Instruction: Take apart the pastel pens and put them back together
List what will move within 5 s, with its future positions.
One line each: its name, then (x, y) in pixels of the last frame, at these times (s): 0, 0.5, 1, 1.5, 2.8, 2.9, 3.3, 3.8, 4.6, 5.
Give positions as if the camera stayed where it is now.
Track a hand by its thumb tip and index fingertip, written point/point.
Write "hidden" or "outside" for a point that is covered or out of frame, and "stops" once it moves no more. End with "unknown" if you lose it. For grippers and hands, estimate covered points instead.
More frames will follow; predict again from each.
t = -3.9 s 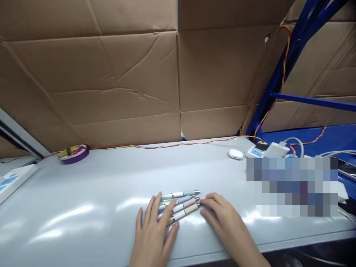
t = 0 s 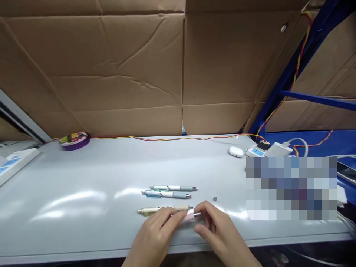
cream and white pen: (166, 209) (166, 209) (166, 209) (166, 209) (166, 209) (166, 209) (166, 209) (165, 206) (165, 197) (165, 197)
pink and white pen: (175, 220) (173, 225) (174, 225) (173, 223) (170, 222) (170, 223) (169, 221) (163, 217) (162, 210) (162, 210)
blue and white pen: (167, 194) (167, 194) (167, 194) (167, 194) (167, 194) (167, 194) (167, 194) (169, 187) (166, 225) (164, 223)
silver cone pen tip: (197, 215) (198, 218) (198, 218) (201, 213) (222, 196) stops
silver cone pen tip: (189, 197) (189, 197) (189, 197) (189, 197) (189, 197) (189, 197) (189, 197) (191, 187) (192, 207) (192, 218)
left hand: (176, 221)/(188, 215) (183, 223)/(185, 222) (183, 223)/(185, 223) (177, 222)/(192, 212) (179, 222)/(189, 211) (179, 221)/(188, 212) (176, 220)/(183, 214) (175, 215)/(181, 212) (188, 221)/(189, 225) (186, 219)/(187, 218)
right hand: (194, 217)/(197, 223) (195, 216)/(198, 223) (198, 217)/(194, 218) (201, 214)/(196, 216) (217, 205)/(211, 199) (204, 212)/(197, 210) (202, 203)/(194, 197) (194, 188)/(191, 191) (192, 213)/(198, 233) (193, 209)/(201, 230)

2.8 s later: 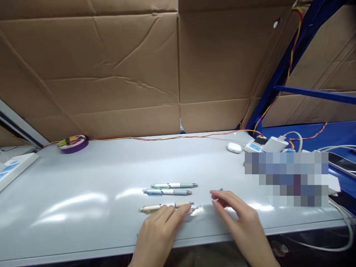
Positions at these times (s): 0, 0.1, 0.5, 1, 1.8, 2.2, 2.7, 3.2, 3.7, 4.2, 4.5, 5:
cream and white pen: (166, 206) (166, 206) (166, 206) (165, 203) (164, 195) stops
pink and white pen: (171, 219) (171, 219) (170, 217) (165, 214) (163, 207) stops
blue and white pen: (167, 192) (167, 192) (167, 192) (169, 184) (167, 221) (166, 219) (164, 218) (164, 219) (164, 218) (165, 218) (164, 218) (158, 221)
silver cone pen tip: (190, 193) (190, 193) (190, 193) (191, 184) (192, 203) (192, 214) (190, 211) (191, 212) (196, 208) (199, 207) (196, 208) (208, 204)
left hand: (180, 218)/(189, 207) (180, 217)/(189, 208) (177, 217)/(183, 210) (176, 212)/(181, 208) (188, 216)/(190, 220) (187, 215)/(187, 213) (183, 213)/(187, 215) (182, 211)/(187, 214) (182, 212)/(192, 211) (180, 210)/(191, 211) (184, 215)/(190, 212) (176, 209)/(182, 207)
right hand: (216, 200)/(210, 194) (204, 207)/(197, 206) (202, 199)/(194, 194) (194, 184)/(191, 188) (192, 209)/(199, 228) (193, 204)/(202, 224) (191, 204)/(196, 222) (192, 207)/(192, 219) (197, 208)/(193, 210) (200, 208)/(200, 212) (197, 207)/(195, 211) (212, 206)/(209, 206)

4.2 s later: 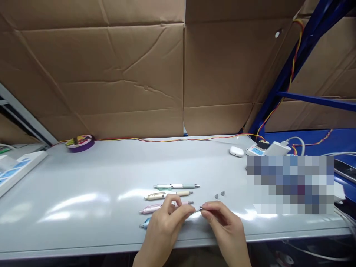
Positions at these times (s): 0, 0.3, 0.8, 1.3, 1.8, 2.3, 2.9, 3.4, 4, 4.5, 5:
blue and white pen: (168, 217) (167, 217) (162, 220) (165, 217) (165, 219) (164, 219) (165, 218) (166, 213) (166, 209) stops
green and white pen: (177, 186) (177, 186) (177, 186) (177, 186) (177, 186) (177, 186) (179, 180) (228, 210) (183, 223) (176, 221) (173, 221)
silver cone pen tip: (201, 208) (198, 209) (210, 205) (223, 203) stops
silver cone pen tip: (197, 186) (197, 186) (197, 186) (197, 186) (197, 186) (197, 186) hidden hidden (211, 220) (204, 216) (197, 214)
left hand: (183, 210)/(193, 212) (187, 215)/(192, 213) (179, 209)/(185, 207) (183, 211)/(189, 209) (185, 213)/(191, 211) (185, 212)/(189, 208) (185, 213)/(188, 216) (176, 202)/(178, 199) (186, 223)/(188, 221) (194, 218)/(194, 221) (194, 217)/(195, 214)
right hand: (203, 209)/(203, 213) (199, 208)/(197, 212) (214, 208)/(212, 207) (225, 205)/(223, 195) (199, 209)/(194, 211) (194, 210)/(188, 213) (196, 187)/(194, 192) (257, 210)/(241, 213) (212, 212)/(219, 236) (201, 212)/(204, 226) (197, 206)/(209, 227)

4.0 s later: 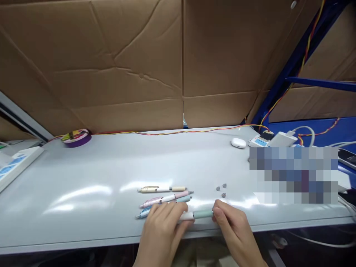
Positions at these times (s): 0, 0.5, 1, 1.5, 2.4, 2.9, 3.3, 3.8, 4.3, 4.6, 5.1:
green and white pen: (185, 216) (177, 215) (174, 214) (175, 216) (174, 214) (173, 214) (171, 222) (159, 212) (160, 211) (164, 210) (164, 210)
silver cone pen tip: (214, 213) (205, 209) (199, 206) (200, 208) (202, 211) (208, 212) (212, 209) (216, 205) (218, 204) stops
left hand: (187, 215)/(189, 213) (195, 210)/(195, 213) (196, 210)/(197, 206) (199, 212)/(193, 220) (191, 209)/(190, 217) (190, 212)/(188, 221) (192, 224)/(185, 226) (176, 212)/(177, 211) (173, 211)/(174, 209) (161, 201)/(166, 199) (158, 194)/(165, 184)
right hand: (215, 205)/(221, 228) (203, 204)/(205, 218) (198, 199)/(211, 219) (200, 205)/(208, 221) (206, 211)/(201, 216) (212, 211)/(209, 212) (215, 207)/(229, 226) (211, 206)/(226, 220) (221, 205)/(218, 207) (215, 200)/(214, 204) (218, 205)/(212, 199)

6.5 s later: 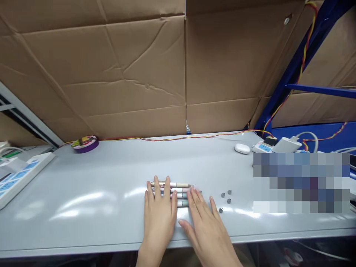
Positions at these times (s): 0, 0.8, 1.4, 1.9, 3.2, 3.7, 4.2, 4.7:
green and white pen: (174, 203) (174, 197) (172, 198) (170, 201) (178, 210) (179, 212) (182, 212) (179, 212)
silver cone pen tip: (221, 210) (221, 210) (221, 210) (221, 210) (212, 202) (201, 208) stops
right hand: (177, 216)/(183, 191) (178, 205)/(184, 181) (175, 203)/(179, 181) unknown

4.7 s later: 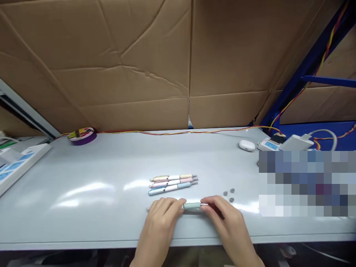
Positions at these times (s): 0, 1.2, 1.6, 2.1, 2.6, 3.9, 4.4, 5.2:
green and white pen: (179, 207) (179, 213) (179, 212) (178, 212) (189, 208) (200, 224) (196, 243) (203, 180)
silver cone pen tip: (204, 205) (206, 214) (206, 213) (204, 213) (222, 211) (243, 204) (200, 211) (221, 198)
left hand: (178, 209)/(188, 204) (182, 214)/(192, 210) (181, 214)/(191, 210) (182, 214)/(191, 211) (177, 209)/(182, 199) (167, 249)/(184, 231) unknown
right hand: (205, 204)/(201, 208) (204, 209)/(207, 220) (205, 207)/(208, 223) (205, 208)/(212, 227) (211, 207)/(217, 226) (247, 205)/(236, 204) (204, 212)/(193, 218) (219, 199)/(215, 188)

